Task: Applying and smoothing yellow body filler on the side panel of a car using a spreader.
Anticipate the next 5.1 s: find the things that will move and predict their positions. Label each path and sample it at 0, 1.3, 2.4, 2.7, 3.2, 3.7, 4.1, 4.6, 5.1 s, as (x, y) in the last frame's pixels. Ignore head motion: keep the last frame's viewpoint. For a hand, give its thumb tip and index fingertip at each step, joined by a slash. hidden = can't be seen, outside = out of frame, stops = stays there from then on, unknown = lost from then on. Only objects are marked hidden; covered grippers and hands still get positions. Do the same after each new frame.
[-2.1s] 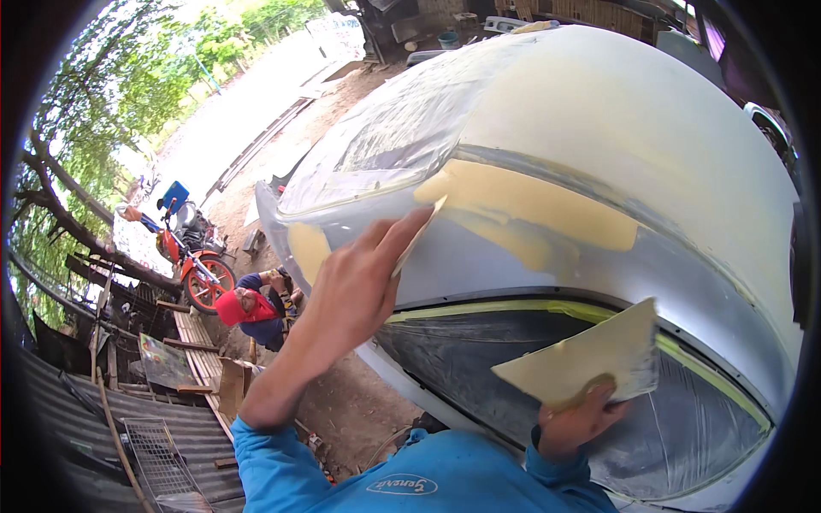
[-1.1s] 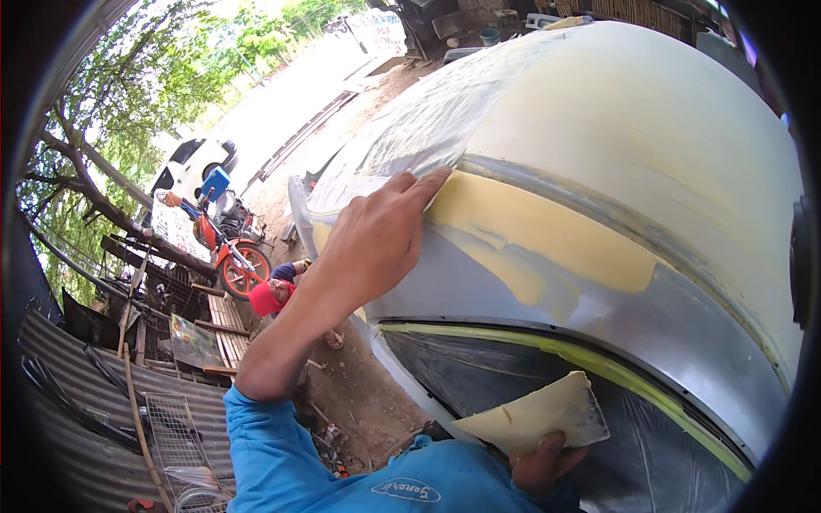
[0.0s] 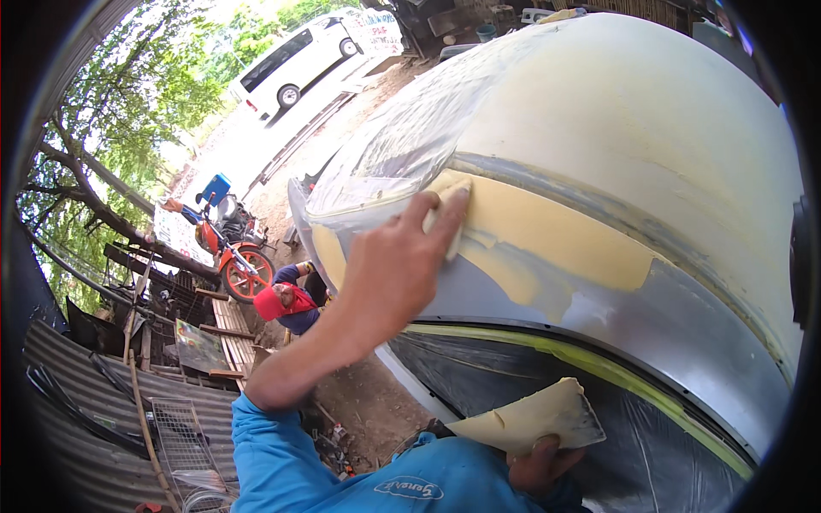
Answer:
small filler-coated spreader: (452, 218) (451, 254) (469, 410) (641, 264) (637, 278) (612, 293) (623, 243) (608, 233) outside
wide filler-coated metal spreader plate: (536, 419) (533, 413) (657, 447) (632, 469) (638, 477) (638, 473) (636, 473) (635, 469) (642, 442)
left hand: (414, 252)/(461, 192) (426, 283)/(480, 224) (447, 421)/(494, 419) (616, 263)/(642, 247) (586, 278)/(630, 264) (558, 301)/(622, 286) (595, 243)/(620, 229) (594, 242)/(617, 223) outside
right hand: (532, 451)/(579, 410) (530, 442)/(575, 402) (649, 483)/(668, 466) (635, 499)/(651, 474) (641, 502)/(656, 480) (637, 500)/(653, 479) (635, 500)/(651, 480) (635, 497)/(652, 473) (636, 476)/(642, 446)

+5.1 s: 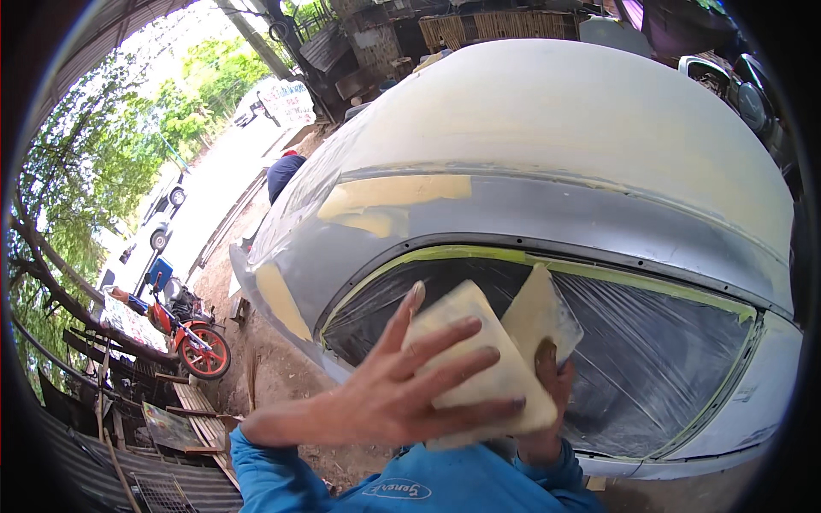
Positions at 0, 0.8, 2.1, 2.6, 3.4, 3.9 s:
small filler-coated spreader: (472, 366) (431, 181) (407, 373) (425, 437) (512, 391) (522, 210)
wide filler-coated metal spreader plate: (544, 318) (535, 343) (477, 383) (501, 410) (615, 355) (616, 374)
left hand: (457, 394)/(512, 386) (400, 194)/(433, 166) (398, 407)/(444, 394) (418, 454)/(447, 452) (498, 433)/(549, 399) (482, 247)/(532, 191)
right hand: (557, 346)/(551, 325) (561, 346)/(551, 321) (489, 400)/(484, 385) (505, 427)/(510, 408) (624, 383)/(641, 360) (631, 394)/(638, 361)

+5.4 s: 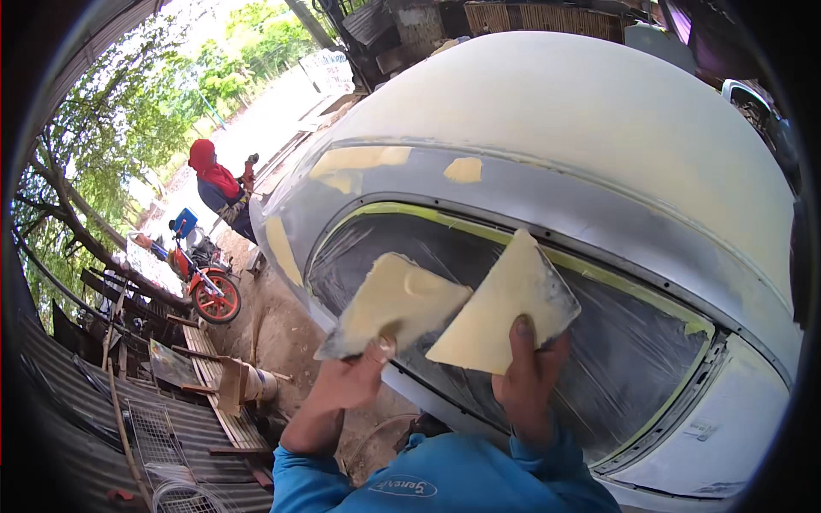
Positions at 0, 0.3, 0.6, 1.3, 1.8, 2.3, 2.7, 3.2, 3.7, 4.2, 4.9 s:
small filler-coated spreader: (394, 305) (421, 347) (393, 341) (398, 368) (412, 329) (422, 237) (451, 173) (459, 178) (444, 199) (464, 189) (448, 179)
wide filler-coated metal spreader plate: (511, 310) (500, 316) (470, 321) (532, 308) (516, 320) (626, 316) (602, 316) (599, 321) (605, 320) (601, 329) (595, 333)
left hand: (388, 326)/(387, 283) (416, 377)/(421, 351) (387, 362)/(420, 328) (407, 407)/(419, 368) (391, 353)/(430, 333) (386, 257)/(448, 221) (405, 180)/(465, 159) (406, 186)/(472, 165) (397, 224)/(466, 191) (414, 208)/(478, 175) (404, 203)/(451, 161)
right hand: (520, 331)/(530, 300) (506, 322)/(516, 299) (496, 329)/(488, 311) (546, 318)/(548, 297) (535, 316)/(530, 295) (641, 341)/(654, 323) (620, 339)/(632, 314) (613, 347)/(624, 322) (598, 358)/(629, 331) (604, 360)/(628, 333) (599, 360)/(625, 337)

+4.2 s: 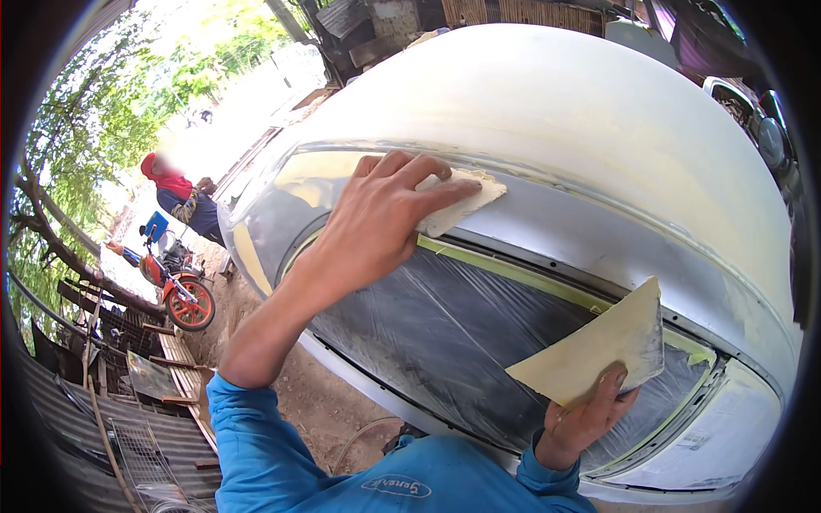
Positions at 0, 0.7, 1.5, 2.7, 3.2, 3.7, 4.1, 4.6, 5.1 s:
small filler-coated spreader: (455, 200) (436, 189) (464, 382) (457, 206) (454, 195) (448, 232) (457, 196) (441, 236) (404, 330)
wide filler-coated metal spreader plate: (599, 349) (593, 353) (530, 300) (619, 313) (617, 320) (619, 327) (613, 327) (613, 325) (522, 297)
left hand: (395, 222)/(472, 184) (383, 217)/(440, 167) (445, 402)/(490, 390) (402, 239)/(465, 187) (400, 228)/(464, 175) (395, 264)/(457, 208) (404, 226)/(465, 172) (398, 272)/(453, 213) (396, 373)/(407, 335)
right hand: (602, 383)/(625, 351) (597, 383)/(622, 355) (547, 333)/(544, 305) (631, 351)/(644, 332) (609, 358)/(644, 342) (622, 369)/(651, 353) (598, 376)/(643, 354) (606, 370)/(640, 351) (532, 316)/(553, 283)

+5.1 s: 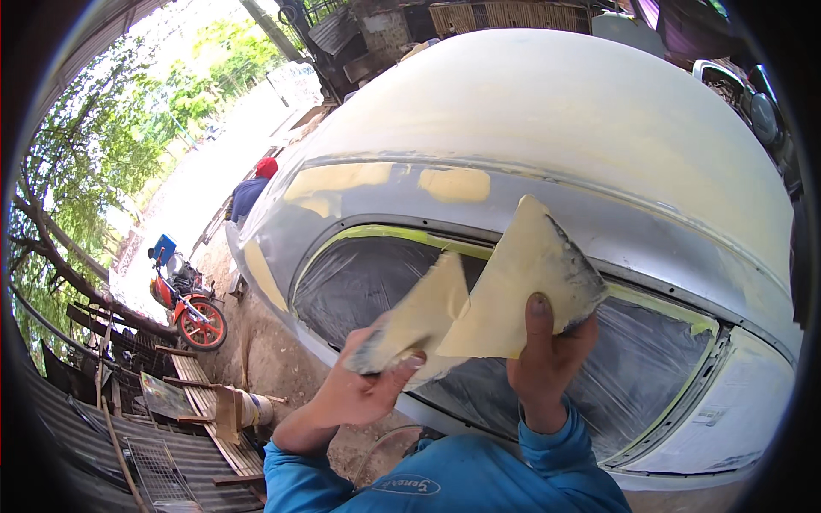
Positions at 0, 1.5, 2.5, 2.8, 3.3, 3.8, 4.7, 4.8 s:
small filler-coated spreader: (417, 321) (443, 202) (449, 192) (447, 184) (448, 174) (439, 209) (448, 224) (447, 231)
wide filler-coated metal spreader plate: (523, 285) (606, 292) (608, 303) stops
left hand: (412, 362)/(419, 326) (399, 236)/(444, 179) (396, 218)/(442, 173) (392, 199)/(443, 165) (401, 180)/(445, 166) (372, 218)/(438, 191) (393, 248)/(448, 201) (395, 263)/(448, 212)
right hand: (534, 301)/(551, 270) (625, 321)/(633, 302) (625, 333)/(634, 316) (622, 337)/(631, 325) (624, 338)/(634, 329) (623, 335)/(632, 326) (615, 345)/(636, 323) (613, 341)/(633, 322)

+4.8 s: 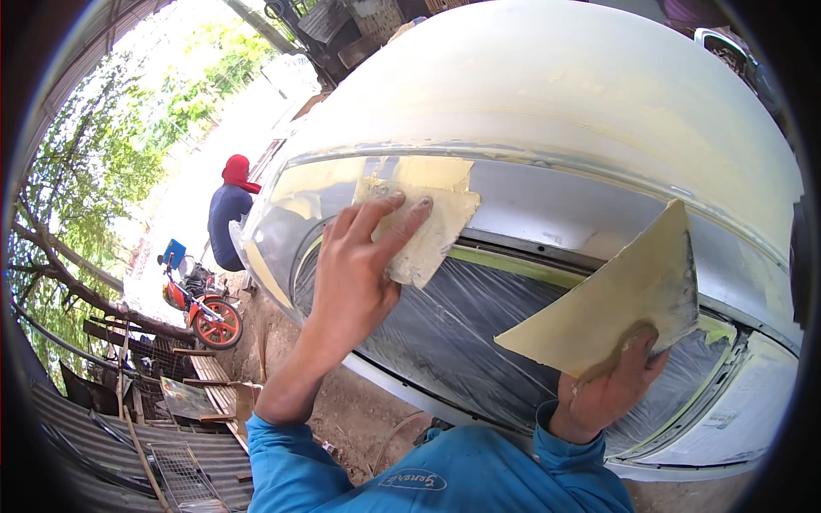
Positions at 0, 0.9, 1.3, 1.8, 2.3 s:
small filler-coated spreader: (423, 228) (415, 253) (415, 389) (514, 470) (529, 505)
wide filler-coated metal spreader plate: (613, 299) (606, 291) (518, 347) (595, 464) outside
left hand: (370, 266)/(421, 207) (357, 279)/(409, 227) (422, 428)/(420, 390) (504, 476)/(528, 463) (505, 510)/outside
right hand: (619, 342)/(642, 316) (634, 332)/(648, 293) (529, 363)/(537, 335) (566, 510)/(592, 476) outside

